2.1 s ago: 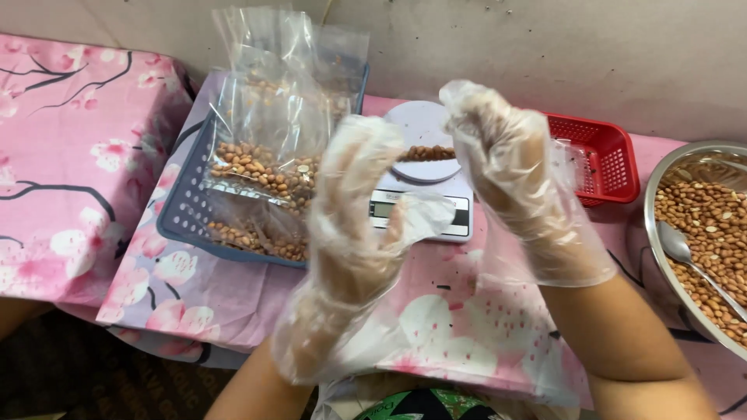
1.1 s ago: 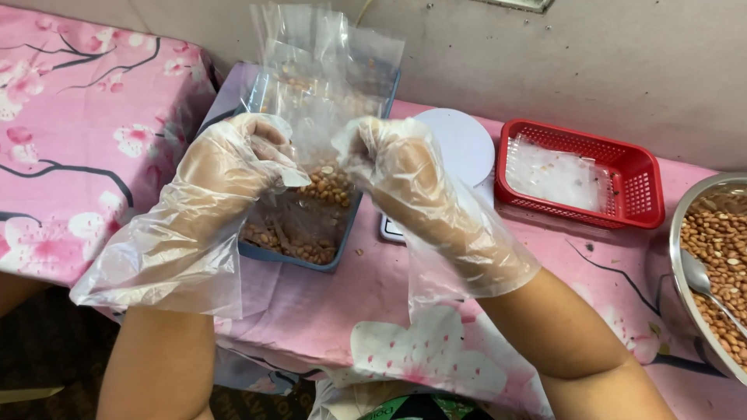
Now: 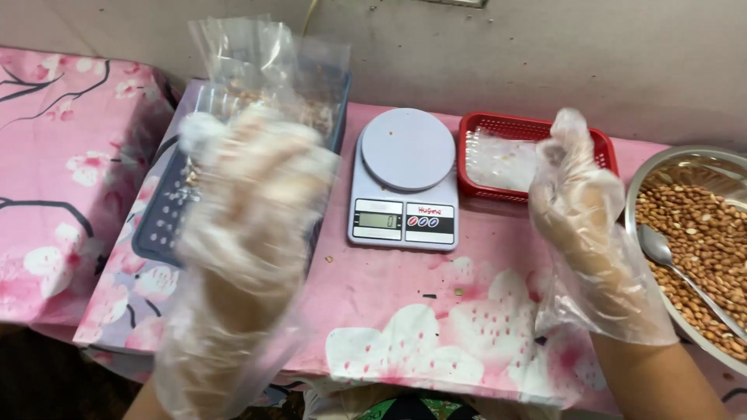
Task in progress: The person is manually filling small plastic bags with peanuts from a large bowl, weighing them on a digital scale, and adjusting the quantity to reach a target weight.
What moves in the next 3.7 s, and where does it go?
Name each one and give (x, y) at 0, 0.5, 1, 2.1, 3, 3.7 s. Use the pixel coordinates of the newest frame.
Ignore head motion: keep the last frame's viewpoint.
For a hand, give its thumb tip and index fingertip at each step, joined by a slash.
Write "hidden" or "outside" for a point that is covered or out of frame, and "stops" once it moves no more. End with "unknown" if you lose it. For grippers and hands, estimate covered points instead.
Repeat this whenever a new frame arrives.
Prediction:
clear plastic bag of peanuts: hidden hidden hidden (521, 156) (546, 173) (540, 275)
left hand: (331, 185)/(318, 157) (506, 161)/(509, 144) (488, 182)/(476, 140) (515, 143)/(515, 123) (544, 183)/(531, 172) (544, 287)/(532, 267)
right hand: (543, 165)/(552, 146) (570, 231)/(559, 248) (617, 243)/(568, 267) (547, 234)/(549, 209) (600, 181)/(610, 167) (557, 269)/(563, 291)

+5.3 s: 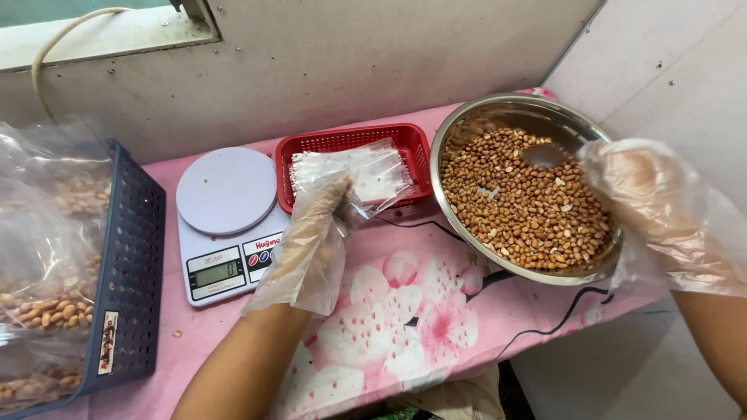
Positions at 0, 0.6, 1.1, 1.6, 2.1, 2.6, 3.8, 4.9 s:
clear plastic bag of peanuts: (364, 187) (367, 184) (375, 191) (367, 190) (364, 181) (364, 183) (474, 164) (490, 171)
metal spoon: (560, 156) (583, 156) (544, 214) (566, 170) (534, 193) (503, 216) (583, 149) (598, 169)
left hand: (350, 176)/(347, 183) (354, 179)/(341, 179) (353, 177)/(353, 184) (349, 178)/(342, 184) (346, 178)/(334, 181) (349, 181)/(337, 183) (459, 151)/(462, 146) (473, 157)/(473, 152)
right hand: (614, 159)/(606, 154) (576, 215)/(579, 179) (564, 216)/(572, 213) (559, 181)/(558, 184) (520, 156)/(516, 153) (554, 213)/(544, 203) (619, 156)/(616, 167) (639, 167)/(619, 190)

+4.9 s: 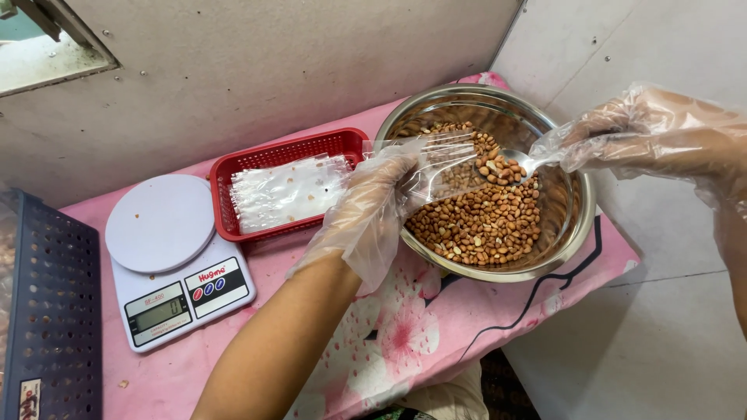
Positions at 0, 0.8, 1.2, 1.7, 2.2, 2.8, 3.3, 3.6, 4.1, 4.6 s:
clear plastic bag of peanuts: (434, 169) (454, 147) (422, 140) (371, 146) (391, 167) (416, 180) (427, 179) (450, 177) (432, 175) (450, 164)
metal spoon: (531, 162) (501, 135) (507, 102) (452, 183) (484, 161) (520, 161) (539, 168) (529, 168) (542, 161) (481, 134)
left hand: (415, 157)/(416, 151) (410, 131)/(432, 136) (363, 132)/(404, 124) (333, 143)/(352, 136) (341, 165)/(371, 160) (347, 145)/(393, 163) (353, 142)/(402, 152) (403, 153)/(430, 159) (354, 134)/(406, 141) (393, 133)/(429, 147)
right hand: (567, 158)/(555, 182) (549, 133)/(553, 136) (579, 109)/(534, 108) (467, 187)/(462, 179) (501, 166)/(493, 155) (548, 163)/(529, 160) (570, 166)/(550, 164) (558, 166)/(533, 162) (576, 159)/(550, 150) (514, 146)/(517, 104)

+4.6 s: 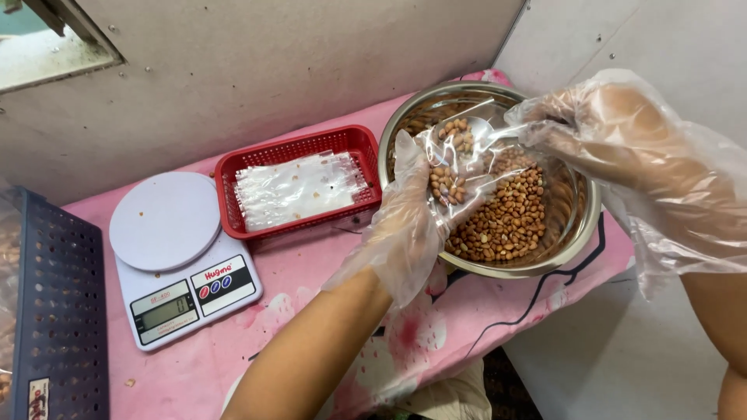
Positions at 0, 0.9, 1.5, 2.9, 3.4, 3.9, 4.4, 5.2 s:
clear plastic bag of peanuts: (461, 163) (452, 160) (376, 138) (207, 209) (167, 256) (173, 261) (157, 254) (65, 243)
metal spoon: (495, 134) (493, 140) (467, 192) (479, 188) stops
left hand: (405, 132)/(438, 147) (413, 153)/(428, 144) (382, 146)/(385, 153) (228, 194)/(229, 192) (166, 247)/(173, 246) (206, 264)/(193, 252) (174, 256)/(156, 255) (113, 304)/(115, 266)
right hand: (530, 147)/(530, 104) (527, 144)/(533, 151) (472, 176)/(477, 168) (198, 224)/(197, 216) (143, 265)/(145, 261) (161, 261)/(158, 252) (150, 235)/(147, 234) (88, 240)/(132, 228)

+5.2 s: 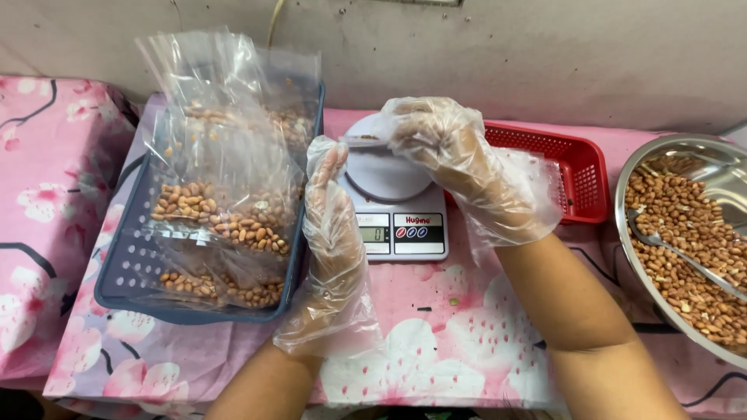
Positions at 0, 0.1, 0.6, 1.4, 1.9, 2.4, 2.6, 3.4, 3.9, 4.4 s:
clear plastic bag of peanuts: (376, 140) (376, 153) (385, 166) (385, 166) (387, 168) (450, 219) (538, 240) (611, 224) (610, 232) (589, 232)
metal spoon: (665, 245) (665, 245) (665, 245) (665, 245) (665, 245) (665, 245) (665, 245) (645, 237) (662, 235) (676, 228)
left hand: (312, 202)/(329, 171) (330, 221)/(336, 185) (331, 191)/(325, 152) (340, 201)/(336, 160) (343, 199)/(341, 159) (365, 185)/(344, 157) (433, 205)/(434, 188) (571, 200)/(575, 198) (565, 202)/(570, 198) (543, 201)/(546, 211)
right hand: (399, 145)/(400, 148) (409, 154)/(402, 139) (488, 189)/(480, 165) (449, 222)/(460, 167) (423, 199)/(420, 199) (460, 183)/(464, 201) (555, 162)/(538, 175) (680, 255)/(690, 259) (698, 255)/(716, 267) (729, 245)/(731, 253)

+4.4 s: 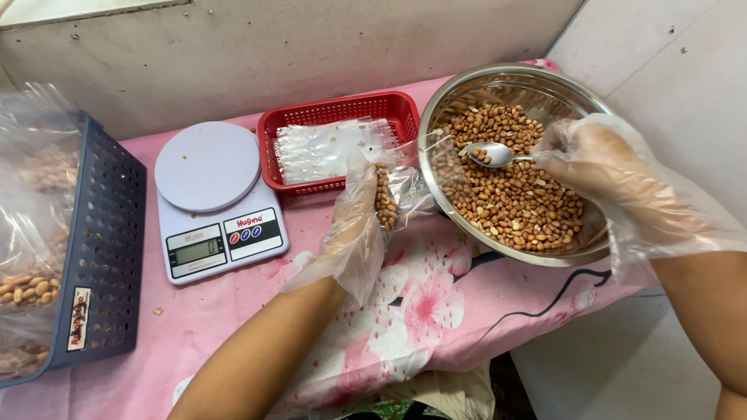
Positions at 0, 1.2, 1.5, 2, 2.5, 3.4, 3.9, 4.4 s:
clear plastic bag of peanuts: (406, 187) (408, 180) (417, 185) (424, 191) (427, 193) (397, 161) (345, 130) (176, 153)
metal spoon: (511, 157) (523, 170) (525, 169) (534, 157) (532, 153) (523, 120) hidden hidden
left hand: (373, 169)/(387, 177) (358, 146)/(401, 157) (374, 159)/(397, 170) (395, 174)/(413, 168) (398, 170)/(412, 168) (370, 140)/(392, 131) (318, 119)/(335, 125) (181, 152)/(176, 126)
right hand: (538, 161)/(545, 167) (558, 165)/(565, 179) (558, 168)/(564, 182) (568, 156)/(571, 168) (573, 154)/(557, 158) (549, 135)/(545, 144) (390, 165)/(396, 127) (215, 150)/(212, 139)

